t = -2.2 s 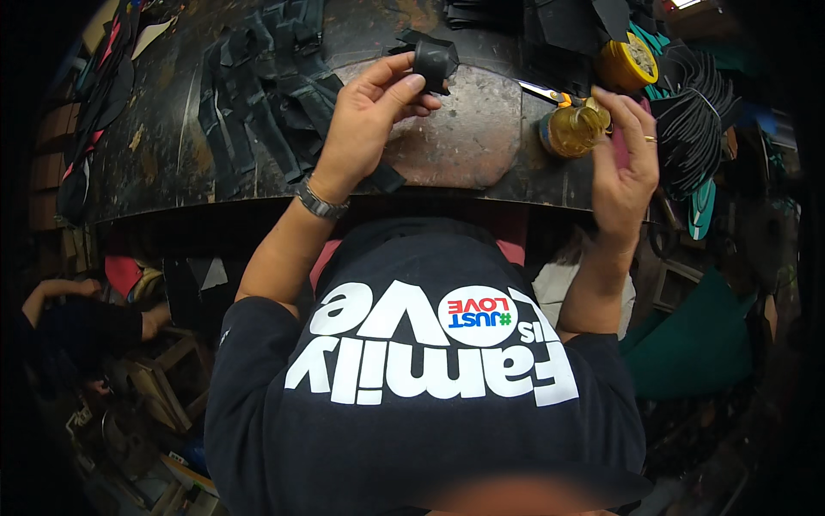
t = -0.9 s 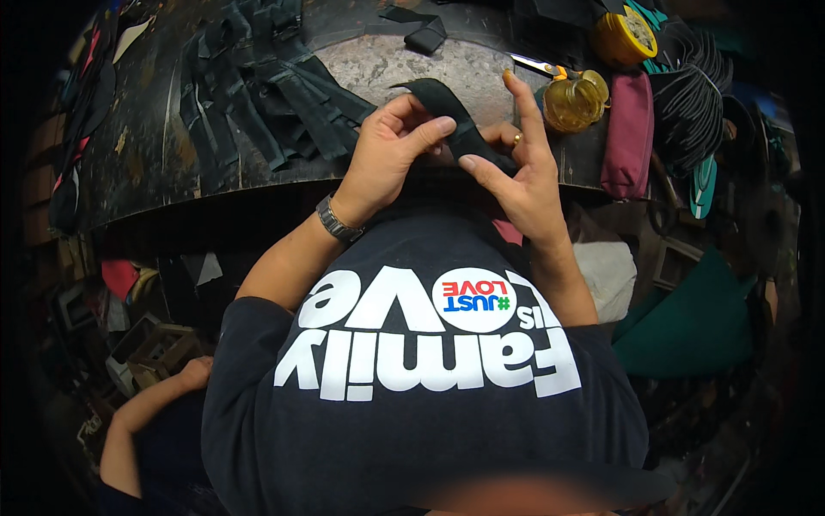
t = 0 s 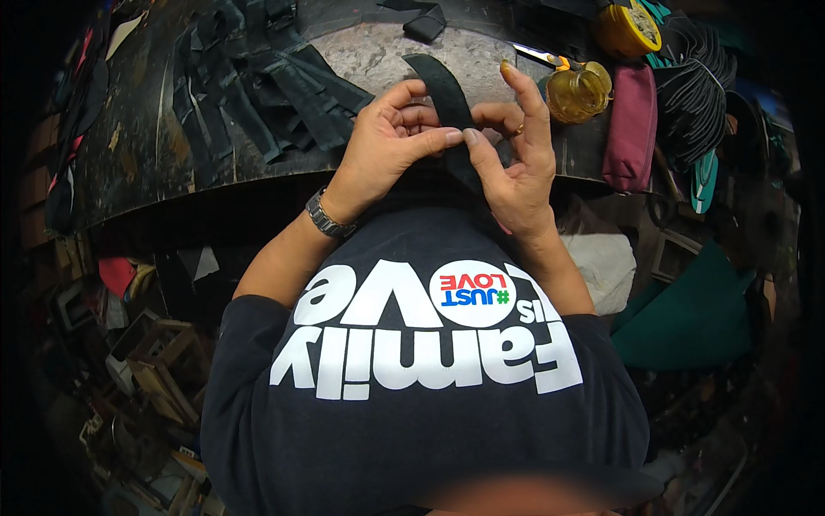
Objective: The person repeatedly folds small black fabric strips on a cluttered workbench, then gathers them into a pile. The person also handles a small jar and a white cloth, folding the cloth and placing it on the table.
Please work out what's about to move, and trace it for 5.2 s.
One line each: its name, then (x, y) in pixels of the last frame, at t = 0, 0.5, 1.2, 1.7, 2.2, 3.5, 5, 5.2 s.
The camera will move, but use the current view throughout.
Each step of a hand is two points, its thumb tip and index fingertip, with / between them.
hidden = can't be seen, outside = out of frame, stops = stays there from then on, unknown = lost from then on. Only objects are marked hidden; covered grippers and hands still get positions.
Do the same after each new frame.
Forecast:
black fabric strip: (458, 126) (456, 134) (445, 123) (441, 115) (429, 103) (439, 108) stops
left hand: (453, 136)/(449, 95) (451, 144)/(449, 96) (446, 130)/(439, 81) (441, 133)/(434, 81) (441, 134)/(420, 67) (453, 131)/(450, 80) stops
right hand: (471, 134)/(506, 70) (484, 129)/(508, 73) (467, 146)/(474, 119) (472, 138)/(463, 115) (480, 139)/(455, 82) (485, 143)/(501, 109) (487, 135)/(486, 109) (481, 135)/(472, 110)

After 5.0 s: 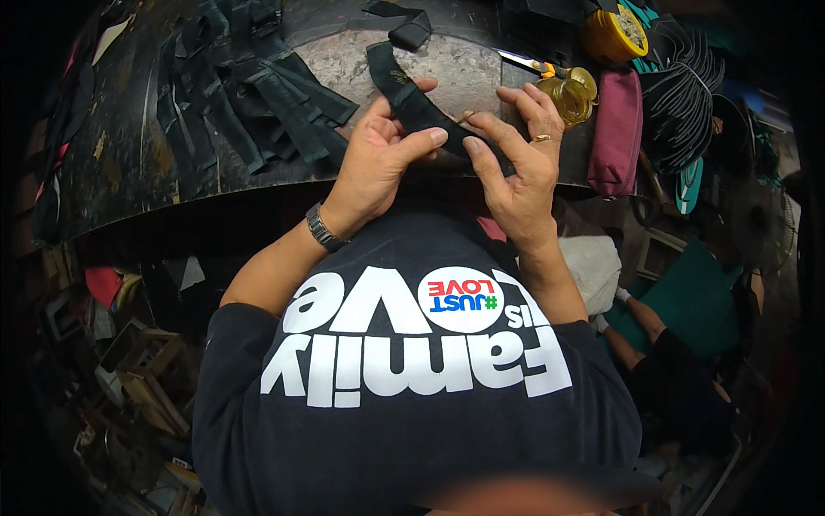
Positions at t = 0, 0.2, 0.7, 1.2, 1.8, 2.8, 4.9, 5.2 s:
black fabric strip: (425, 115) (422, 114) (416, 108) (414, 106) (193, 53) hidden hidden hidden
black fabric strip: (409, 27) (409, 27) (409, 27) (409, 27) (409, 27) (455, 92) (467, 119) (455, 128)
left hand: (440, 135)/(431, 83) (439, 134)/(433, 85) (411, 117)/(431, 93) (411, 114)/(425, 79) (185, 67)/(181, 40) (430, 96)/(442, 100) (449, 127)/(451, 109) (450, 129)/(448, 115)
right hand: (472, 144)/(471, 118) (466, 144)/(457, 120) (460, 145)/(434, 133) (504, 164)/(531, 106) (446, 127)/(477, 51) (450, 153)/(441, 113) (478, 147)/(530, 76) (462, 155)/(505, 70)

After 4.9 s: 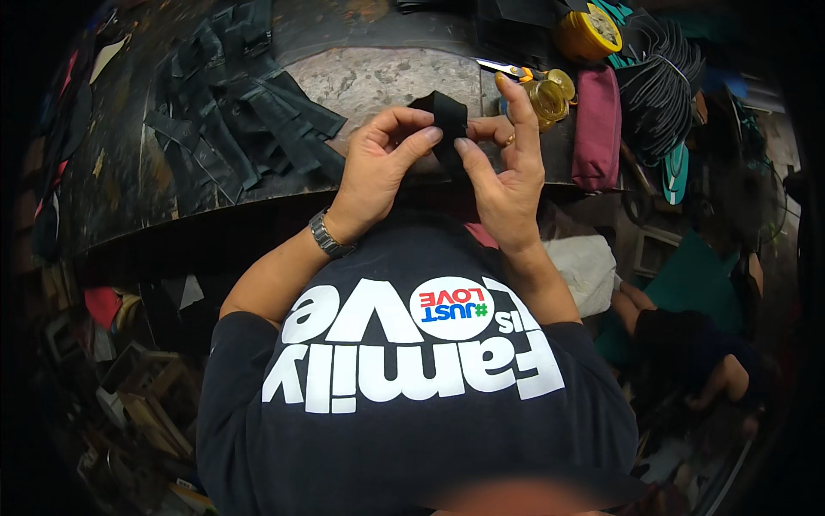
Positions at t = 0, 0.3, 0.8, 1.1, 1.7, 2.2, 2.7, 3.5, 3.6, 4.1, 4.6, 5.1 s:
black fabric strip: (450, 126) (439, 136) (438, 143) (428, 131) (422, 129) (419, 127) (413, 117) (413, 128) (414, 132) (409, 134) (407, 132) (404, 128)
left hand: (431, 133)/(433, 117) (433, 136)/(431, 123) (433, 146)/(429, 129) (434, 141)/(429, 100) (425, 133)/(419, 96) (411, 124)/(418, 97) (396, 112)/(407, 86) (424, 144)/(427, 108) (427, 153)/(427, 109) (424, 152)/(418, 98) (424, 150)/(417, 96) (405, 132)/(414, 100)
right hand: (460, 151)/(505, 79) (446, 159)/(481, 76) (450, 139)/(484, 74) (461, 128)/(508, 72) (446, 148)/(450, 122) (444, 145)/(440, 126) (447, 197)/(461, 101) (448, 150)/(475, 89) (453, 143)/(478, 85) (474, 130)/(496, 84) (446, 156)/(450, 132) (456, 153)/(436, 137)

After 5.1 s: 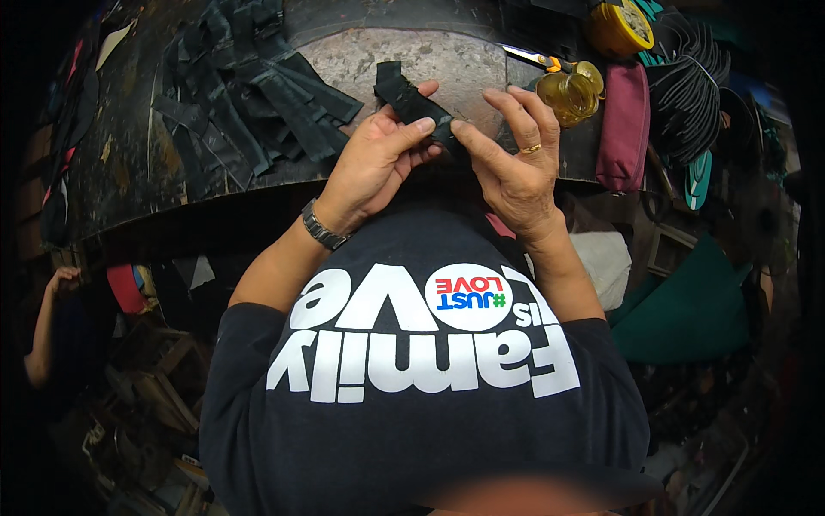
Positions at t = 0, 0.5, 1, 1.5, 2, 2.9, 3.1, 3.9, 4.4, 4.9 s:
black fabric strip: (424, 114) (435, 107) (232, 64) hidden hidden hidden hidden hidden hidden hidden
black fabric strip: hidden hidden hidden (200, 142) (199, 119) (211, 98) (213, 113) (229, 116) (283, 96) hidden
left hand: (425, 120)/(436, 85) (432, 115)/(433, 63) (181, 24)/(193, 4) (189, 122)/(182, 100) (177, 105)/(177, 92) (177, 45)/(170, 34) (182, 83)/(173, 71) (155, 132)/(152, 128) (233, 137)/(200, 138) (236, 122)/(197, 131)
right hand: (479, 144)/(458, 127) (482, 152)/(511, 72) (267, 102)/(264, 21) (217, 158)/(161, 124) (219, 131)/(178, 77) (216, 117)/(239, 38) (232, 132)/(220, 58) (192, 111)/(199, 41) (249, 76)/outside (257, 118)/(235, 37)

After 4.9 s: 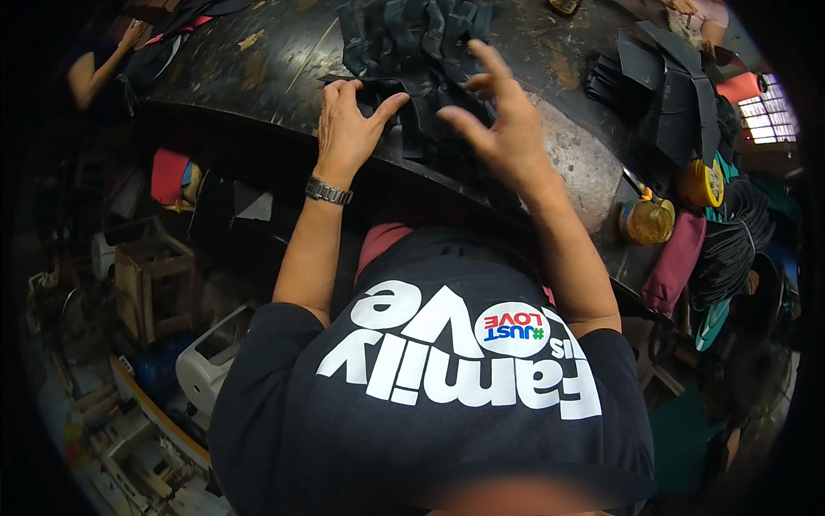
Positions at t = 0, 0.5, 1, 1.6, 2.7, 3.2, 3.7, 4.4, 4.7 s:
pile of black fabric strips: (420, 70) (420, 70) (420, 70) (425, 66) (428, 31) (462, 22) (538, 57) (548, 69) (575, 93)
black fabric strip: (371, 93) (369, 72) (383, 29) hidden hidden hidden hidden hidden hidden
left hand: (404, 101)/(354, 85) (370, 59)/(361, 78) (379, 14)/(371, 2) (421, 123)/(371, 96) (428, 69)/(405, 49) (493, 37)/(479, 22) (586, 119)/(573, 101) (545, 141)/(548, 135) (414, 51)/(384, 50)
right hand: (445, 113)/(477, 44) (417, 138)/(393, 80) (448, 80)/(478, 29) (446, 134)/(475, 68) (450, 64)/(486, 15) (506, 37)/outside (605, 122)/(608, 73) (614, 114)/(634, 83) (457, 68)/(470, 41)

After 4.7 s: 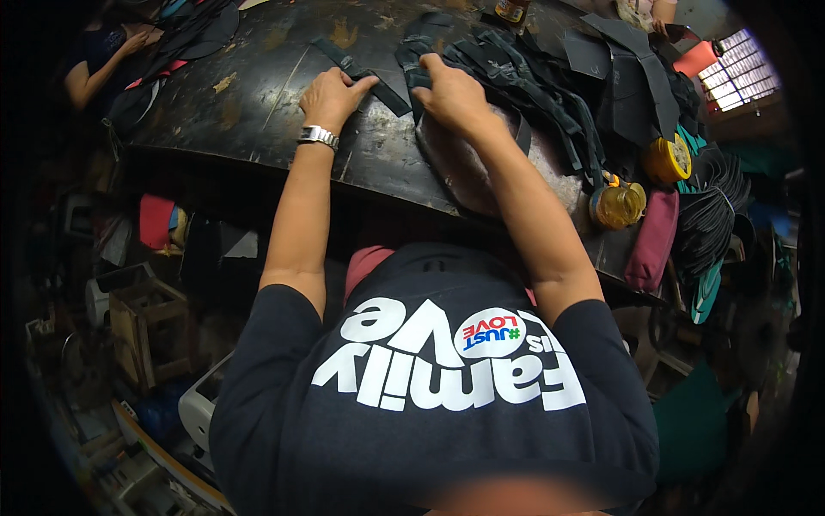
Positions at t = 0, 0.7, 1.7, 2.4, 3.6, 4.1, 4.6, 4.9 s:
black fabric strip: (360, 75) (358, 36) hidden hidden hidden hidden hidden hidden
black fabric strip: (415, 70) (419, 34) hidden hidden hidden hidden hidden hidden
glass glue jar: (616, 206) (616, 206) (616, 206) (622, 220) (582, 303) (537, 206) (476, 116) (482, 78)
gold jar lid: (635, 196) (635, 196) (636, 198) (637, 217) (617, 307) (578, 192) (505, 119) (503, 77)
left hand: (374, 81)/(347, 83) (347, 21)/(344, 16) (582, 223)/(597, 180) (604, 242)/(619, 199) (580, 302)/(607, 284) (536, 196)/(549, 210) (485, 168)/(483, 105) (497, 128)/(483, 76)
right hand: (415, 91)/(424, 64) (399, 1)/outside (633, 206)/(662, 176) (627, 234)/(663, 183) (620, 317)/(596, 246) (576, 194)/(566, 131) (515, 104)/(525, 95) (503, 105)/(520, 77)

